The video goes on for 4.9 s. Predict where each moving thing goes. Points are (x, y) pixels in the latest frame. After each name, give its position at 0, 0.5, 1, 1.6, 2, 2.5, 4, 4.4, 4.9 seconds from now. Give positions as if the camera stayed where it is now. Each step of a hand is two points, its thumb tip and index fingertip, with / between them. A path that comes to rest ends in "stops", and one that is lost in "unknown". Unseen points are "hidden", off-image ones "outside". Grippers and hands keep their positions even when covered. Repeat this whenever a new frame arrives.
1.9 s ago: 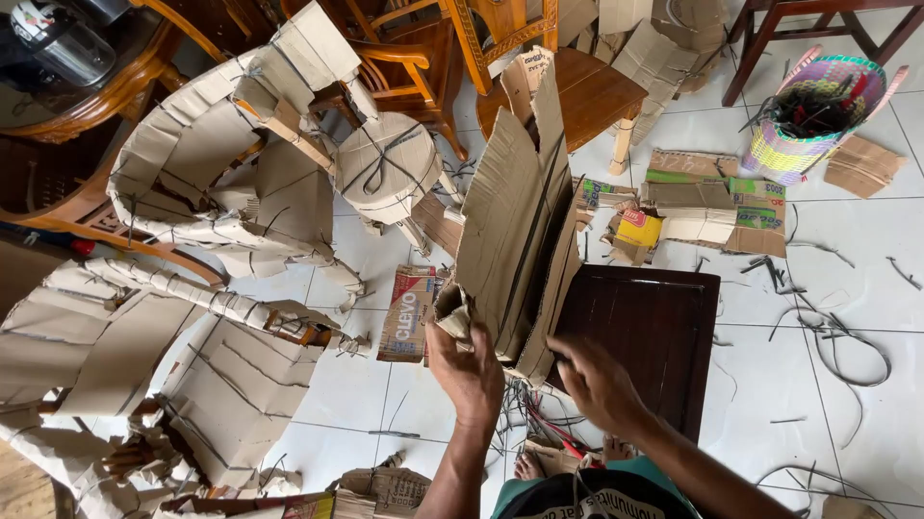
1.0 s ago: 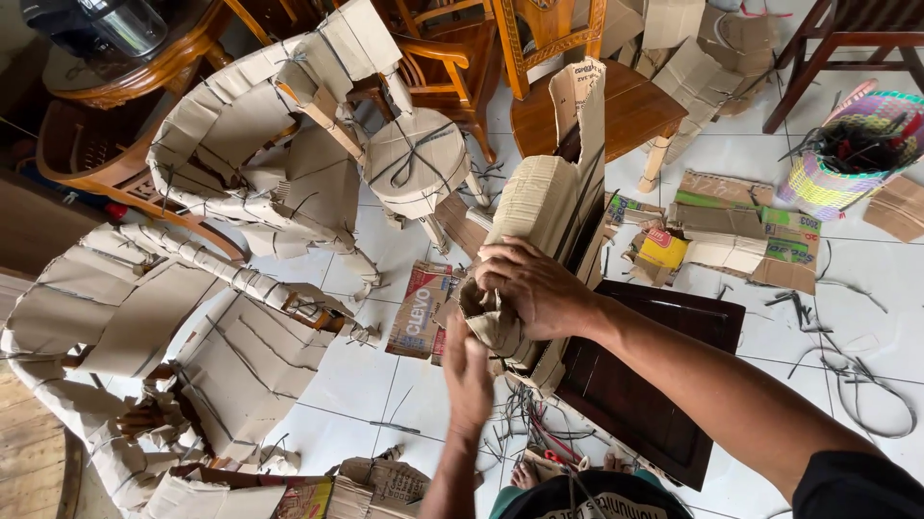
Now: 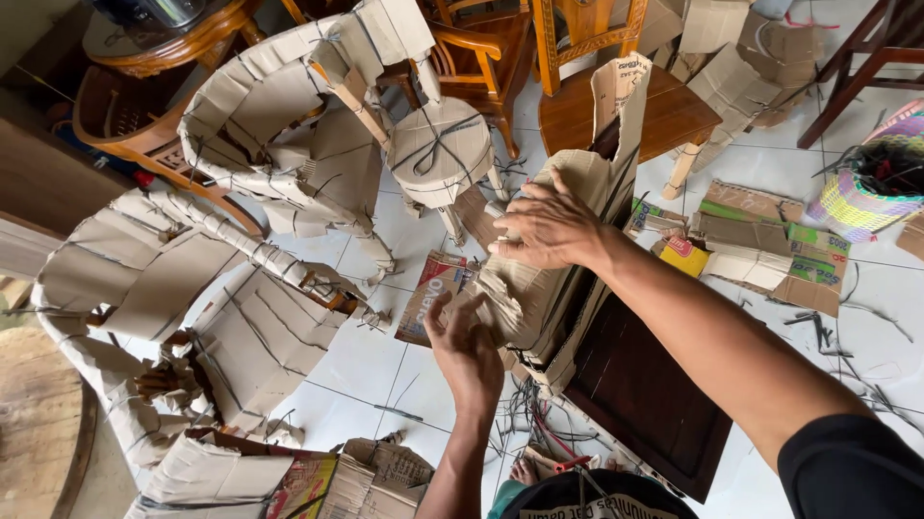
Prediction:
creased cardboard wrapping sheet: (541, 259) (539, 256) (553, 228) (556, 229) (545, 229) (557, 233) (577, 232) (578, 222) (572, 229)
left hand: (474, 332)/(482, 299) (478, 328)/(485, 304) (496, 293)/(504, 296) (489, 319)/(504, 311) (495, 296)/(505, 283) (540, 332)/(488, 300) (591, 128)/(581, 140) (561, 132)/(560, 124) (553, 123)/(565, 133)
right hand: (492, 248)/(498, 229) (514, 199)/(542, 205) (499, 277)/(513, 276) (497, 276)/(514, 278) (497, 271)/(480, 256) (491, 280)/(509, 287) (647, 73)/(631, 72) (604, 138)/(598, 107) (594, 125)/(586, 121)

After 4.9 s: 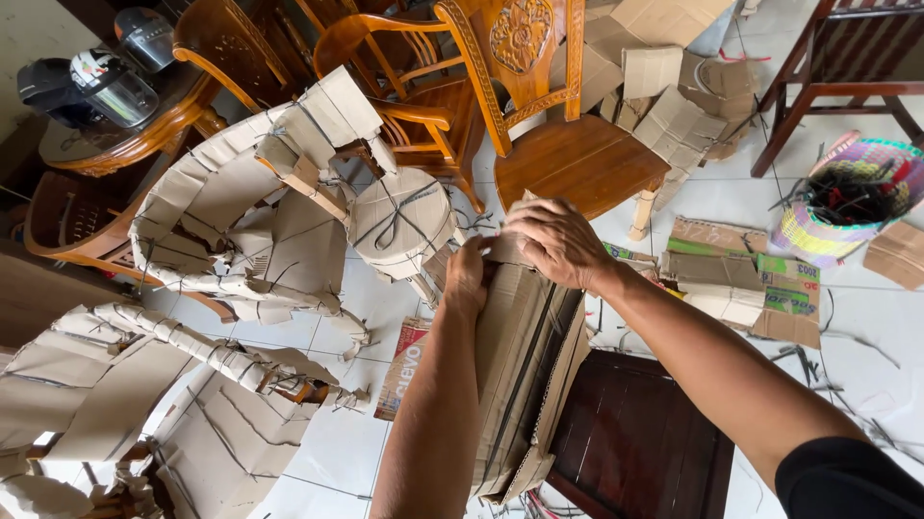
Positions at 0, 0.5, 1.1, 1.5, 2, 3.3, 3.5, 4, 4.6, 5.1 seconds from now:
left hand: (481, 235)/(496, 240) (496, 224)/(499, 225) (533, 218)/(532, 217) (555, 239)/(548, 234) (492, 198)/(514, 223) (524, 317)/(490, 301) (507, 352)/(472, 329) (490, 401)/(463, 414) (497, 384)/(454, 378) (502, 367)/(466, 369)
right hand: (518, 242)/(511, 235) (528, 240)/(529, 195) (571, 236)/(583, 192) (534, 248)/(556, 180) (510, 219)/(507, 205) (508, 251)/(531, 252) (510, 248)/(531, 252) (503, 254)/(529, 258) (489, 272)/(511, 273) (521, 229)/(539, 250)

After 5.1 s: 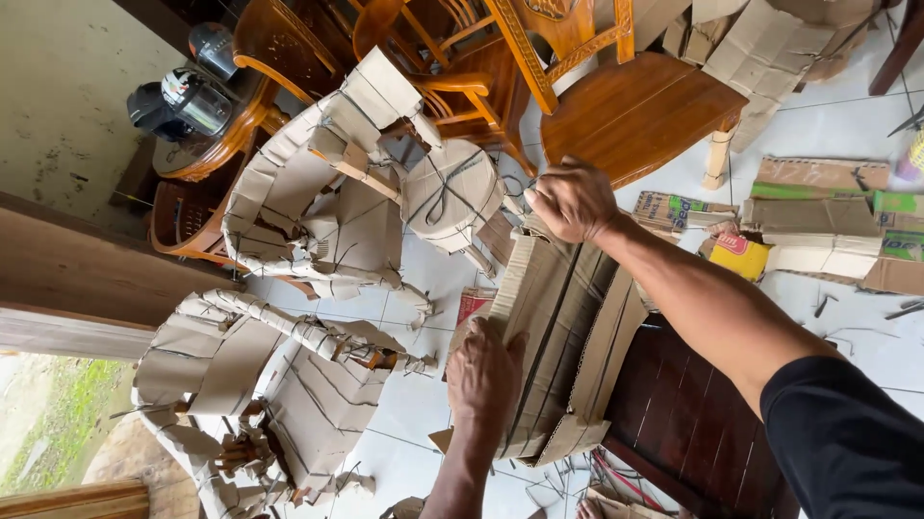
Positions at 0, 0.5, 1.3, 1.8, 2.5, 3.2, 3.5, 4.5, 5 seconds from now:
dark red wooden chair: (667, 407) (667, 407) (667, 407) (667, 407) (667, 407) (667, 407) (667, 407) (699, 396) (725, 407)
creased cardboard wrapping sheet: (534, 310) (533, 293) (516, 293) (513, 289) (509, 288) (491, 327) stops
left hand: (525, 332)/(491, 335) (541, 347)/(474, 301) (501, 385)/(471, 363) (494, 401)/(463, 369) (483, 385)/(453, 366) outside outside (726, 497)/(713, 489) outside/(752, 499)
right hand: (532, 193)/(555, 212) (578, 167)/(566, 127) outside outside outside outside outside (839, 391)/(809, 396) (830, 504)/(822, 487)

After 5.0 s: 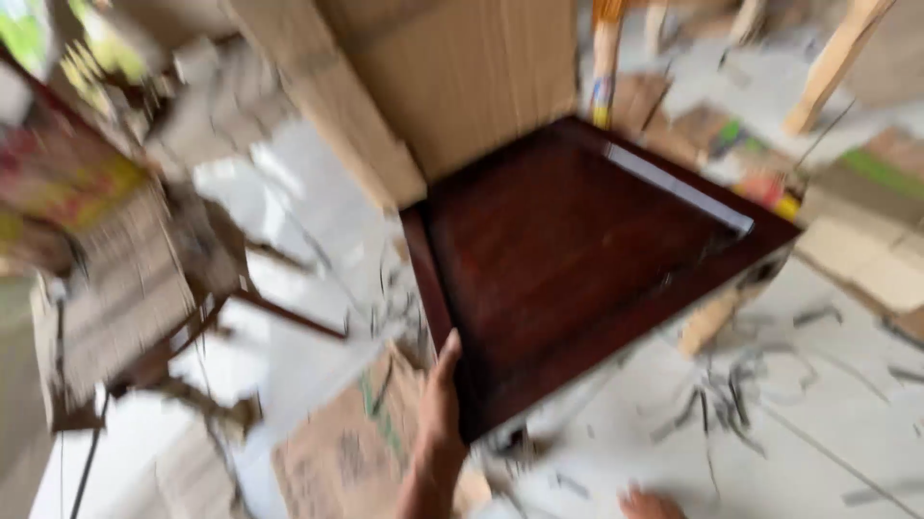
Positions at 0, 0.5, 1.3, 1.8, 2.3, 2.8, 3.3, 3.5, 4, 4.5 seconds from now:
long black rubber strap: hidden hidden (750, 348) (609, 331) (630, 329) (561, 277) (646, 336) (588, 431) outside outside
left hand: (457, 332)/(476, 326) (454, 318)/(475, 313) (607, 436)/(545, 324) (313, 380)/(315, 431) (309, 381)/(333, 384) (221, 373)/(217, 393) (452, 445)/(465, 458) (544, 515)/(559, 503) outside outside
right hand: (610, 486)/(619, 469) (675, 409)/(681, 420) (813, 376)/(750, 337) outside/(923, 258) outside outside outside (731, 458)/(714, 394) outside/(541, 501) outside

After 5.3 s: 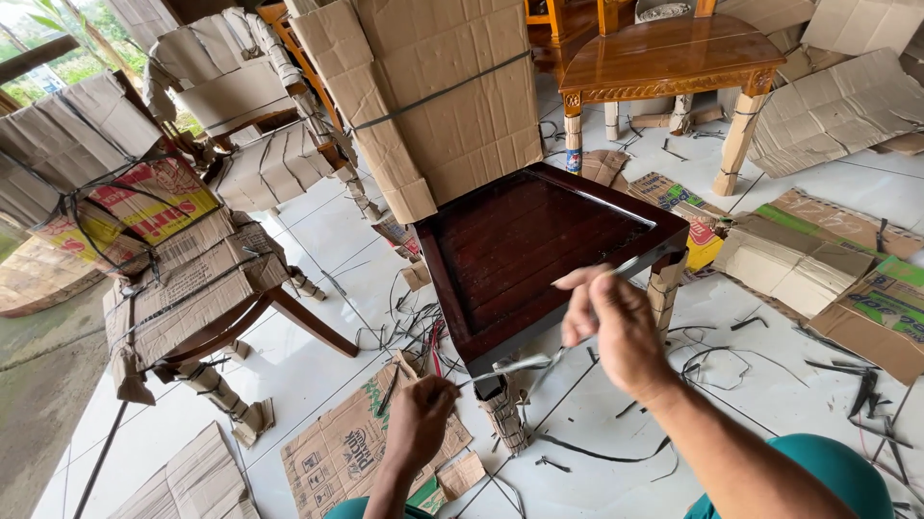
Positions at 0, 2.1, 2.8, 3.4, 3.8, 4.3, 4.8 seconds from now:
dark red wooden chair: (523, 238) (523, 238) (523, 238) (527, 229) (530, 243) (539, 263) (532, 254)
long black rubber strap: (537, 360) (686, 381) (601, 270) (671, 235) (704, 270) (747, 315) (615, 130)
left hand: (451, 391)/(461, 397) (546, 458)/(533, 435) (458, 286)/(467, 283) (463, 266)/(455, 271) (456, 275)/(445, 277) (453, 284)/(444, 287) (442, 155)/(409, 159)
right hand: (596, 282)/(562, 294) (890, 243)/(885, 246) (695, 249)/(694, 252) (663, 204)/(661, 208) (676, 232)/(674, 238) (727, 282)/(738, 295) (596, 133)/(610, 123)

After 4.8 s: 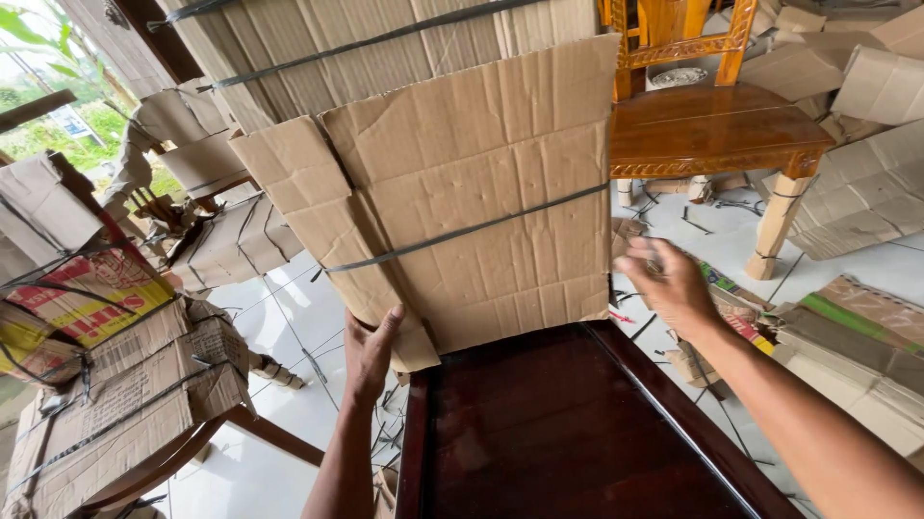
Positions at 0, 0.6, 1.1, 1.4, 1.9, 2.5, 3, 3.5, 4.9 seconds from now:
long black rubber strap: (642, 259) (613, 276) (607, 216) (535, 297) (530, 201) outside (667, 212) (634, 302) (633, 316)
left hand: (413, 298)/(375, 287) (420, 328)/(371, 315) (498, 327)/(467, 288) (521, 298)/(520, 316) (376, 253)/(370, 264) outside (319, 286)/(322, 298) (354, 309)/(360, 321) (375, 357)/(394, 366)
right hand: (618, 264)/(634, 246) (582, 284)/(604, 281) (612, 229)/(603, 243) (544, 287)/(544, 293) (664, 162)/(657, 175) outside (628, 163)/(631, 186) (624, 240)/(621, 248) (626, 268)/(615, 274)

